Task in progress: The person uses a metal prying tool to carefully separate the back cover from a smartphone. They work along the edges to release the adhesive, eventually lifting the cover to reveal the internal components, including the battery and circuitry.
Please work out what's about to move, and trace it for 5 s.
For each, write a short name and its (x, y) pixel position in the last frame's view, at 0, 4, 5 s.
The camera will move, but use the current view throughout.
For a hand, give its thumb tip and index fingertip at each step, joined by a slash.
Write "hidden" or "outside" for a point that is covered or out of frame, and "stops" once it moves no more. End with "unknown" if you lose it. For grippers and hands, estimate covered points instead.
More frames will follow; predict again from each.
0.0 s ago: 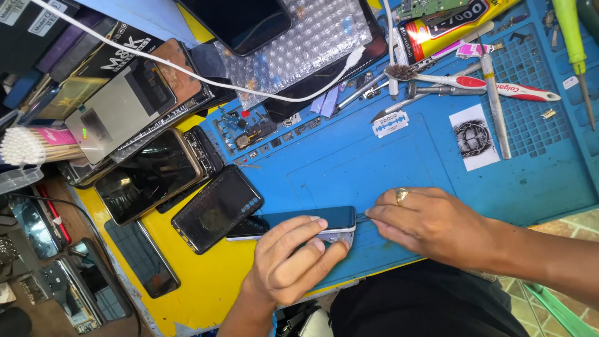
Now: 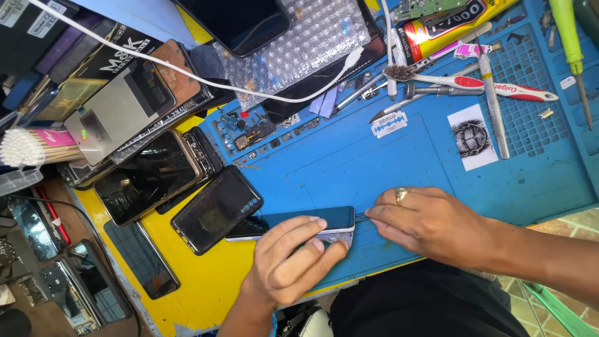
silver-edged smartphone with loose lavender back cover: (292, 225) (309, 196) (320, 203)
thin metal razor blade: (363, 218) (380, 214) hidden
left hand: (343, 237)/(340, 242) (321, 219)/(322, 210) (334, 218)/(334, 212)
right hand: (375, 227)/(367, 214) (389, 220)/(378, 207) (412, 211)/(413, 199)

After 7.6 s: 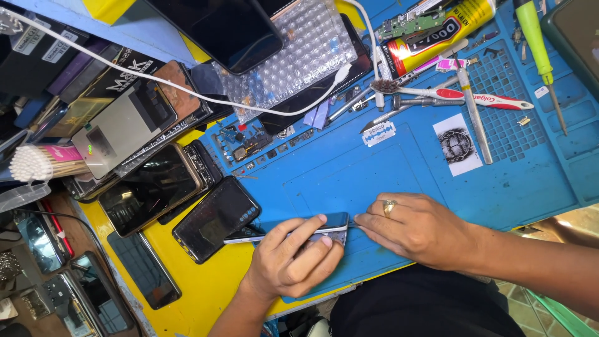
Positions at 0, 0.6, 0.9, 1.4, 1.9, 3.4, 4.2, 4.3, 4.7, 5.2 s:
silver-edged smartphone with loose lavender back cover: (288, 230) (287, 230) (282, 234) (268, 247) (283, 260) (282, 259) (285, 260) (285, 256) (291, 242) (299, 231)
thin metal razor blade: (354, 225) (351, 225) (353, 225) (366, 213) (321, 176) (325, 177) (333, 175) (342, 188) (369, 230) (363, 218)
left hand: (334, 237)/(339, 244) (334, 236)/(338, 243) (333, 241)/(335, 244) (308, 241)/(321, 245) (321, 247)/(333, 254) (293, 251)/(333, 255) (319, 260)/(343, 258) (330, 261)/(341, 260) (341, 246)/(344, 248) (351, 240)/(350, 241)
right hand: (359, 224)/(358, 217) (356, 224)/(352, 217) (366, 230)/(362, 220) (375, 221)/(375, 214) (332, 181)/(334, 179) (337, 181)/(335, 174) (347, 179)/(346, 174) (359, 194)/(355, 188) (377, 236)/(373, 228) (367, 219)/(364, 211)

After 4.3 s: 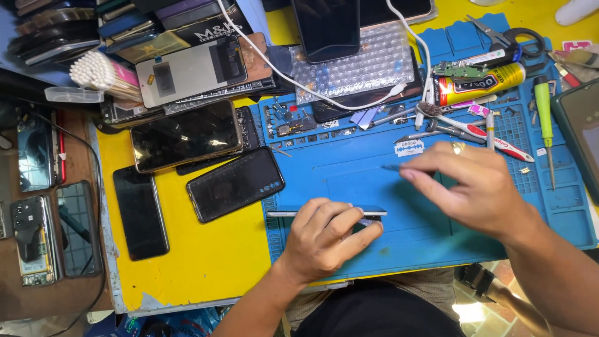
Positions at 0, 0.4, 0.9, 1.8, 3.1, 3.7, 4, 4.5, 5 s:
silver-edged smartphone with loose lavender back cover: (327, 213) (333, 203) (337, 199) (348, 200) (360, 238) stops
thin metal razor blade: (392, 168) (402, 212) (391, 206) (404, 190) (409, 246) (416, 265) (416, 263) (405, 263) (415, 266)
left hand: (370, 223)/(377, 227) (376, 218)/(380, 218) (380, 220)/(383, 217) (335, 201)/(324, 212) (395, 250)/(369, 251) (399, 251)/(376, 259) (399, 250)/(376, 258) (399, 253)/(375, 256) (396, 254)/(371, 258)
right hand: (406, 176)/(404, 169) (407, 219)/(405, 211) (395, 209)/(394, 201) (418, 198)/(409, 199) (425, 253)/(420, 242) (435, 270)/(425, 253) (439, 270)/(425, 254) (426, 269)/(413, 254) (427, 269)/(423, 257)

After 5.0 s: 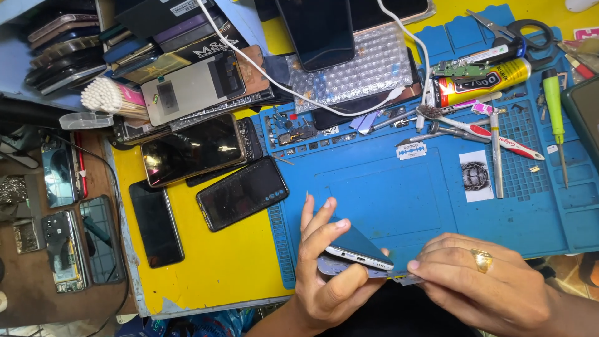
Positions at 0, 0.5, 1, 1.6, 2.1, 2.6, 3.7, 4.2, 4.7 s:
silver-edged smartphone with loose lavender back cover: (357, 250) (347, 246) (322, 233) (317, 231) (314, 237) (321, 242) (352, 255) (349, 252) (347, 252)
thin metal razor blade: (406, 278) (388, 279) (359, 304) (361, 259) (356, 257) (364, 263) (385, 272) stops
left hand: (389, 265)/(363, 271) (381, 262)/(352, 268) (354, 258)/(313, 261) (357, 251)/(317, 249) (346, 264)/(320, 249) (355, 267)/(326, 252) (382, 267)/(352, 270) (380, 268)/(349, 271) (376, 269)/(345, 271)
right hand: (418, 281)/(413, 268) (409, 286)/(399, 268) (378, 312)/(369, 292) (377, 266)/(369, 248) (362, 261)/(357, 248) (376, 270)/(369, 256) (400, 282)/(394, 267) (397, 286)/(389, 269) (401, 284)/(394, 267)

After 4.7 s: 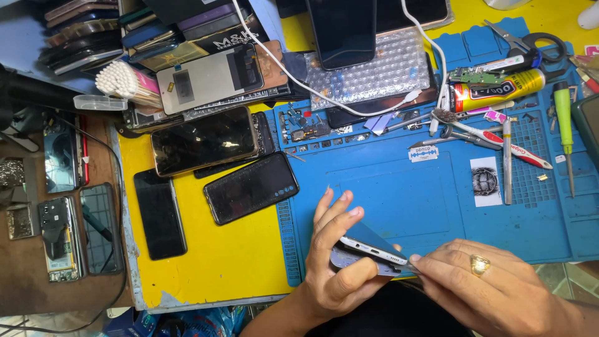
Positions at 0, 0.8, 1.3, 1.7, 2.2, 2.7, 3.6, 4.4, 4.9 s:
silver-edged smartphone with loose lavender back cover: (371, 246) (346, 223) (349, 235) (351, 232) (346, 220) stops
thin metal razor blade: (408, 268) (439, 197) (420, 210) (403, 221) (398, 223) (389, 247) (378, 247) stops
left hand: (399, 264)/(370, 264) (373, 237)/(340, 236) (377, 246)/(355, 246) (370, 256)/(350, 249) (369, 249)/(349, 239) (363, 253)/(344, 241) stops
right hand: (424, 279)/(417, 263) (446, 209)/(453, 204) (422, 219)/(414, 215) (409, 231)/(415, 225) (400, 234)/(398, 232) (393, 250)/(391, 243) (388, 253)/(382, 241) stops

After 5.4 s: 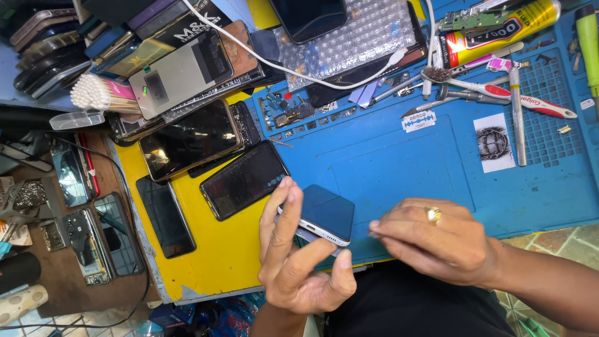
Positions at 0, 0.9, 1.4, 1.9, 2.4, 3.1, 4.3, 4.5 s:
silver-edged smartphone with loose lavender back cover: (320, 215) (325, 214) (329, 213) (331, 203) (340, 174) (325, 209) stops
thin metal razor blade: (375, 234) (381, 206) (396, 190) (397, 202) (403, 192) (374, 224) (364, 230) (362, 232)
left hand: (341, 253)/(332, 243) (347, 243)/(333, 242) (347, 243)/(334, 239) (358, 222)/(343, 225) (355, 188)/(358, 187) (349, 241)/(339, 234) (344, 245)/(339, 237) (344, 244)/(338, 236)
right hand: (376, 238)/(375, 225) (394, 209)/(373, 203) (414, 196)/(399, 178) (387, 211)/(385, 201) (405, 203)/(394, 199) (376, 227)/(372, 221) (379, 236)/(365, 221) (374, 239)/(362, 222)

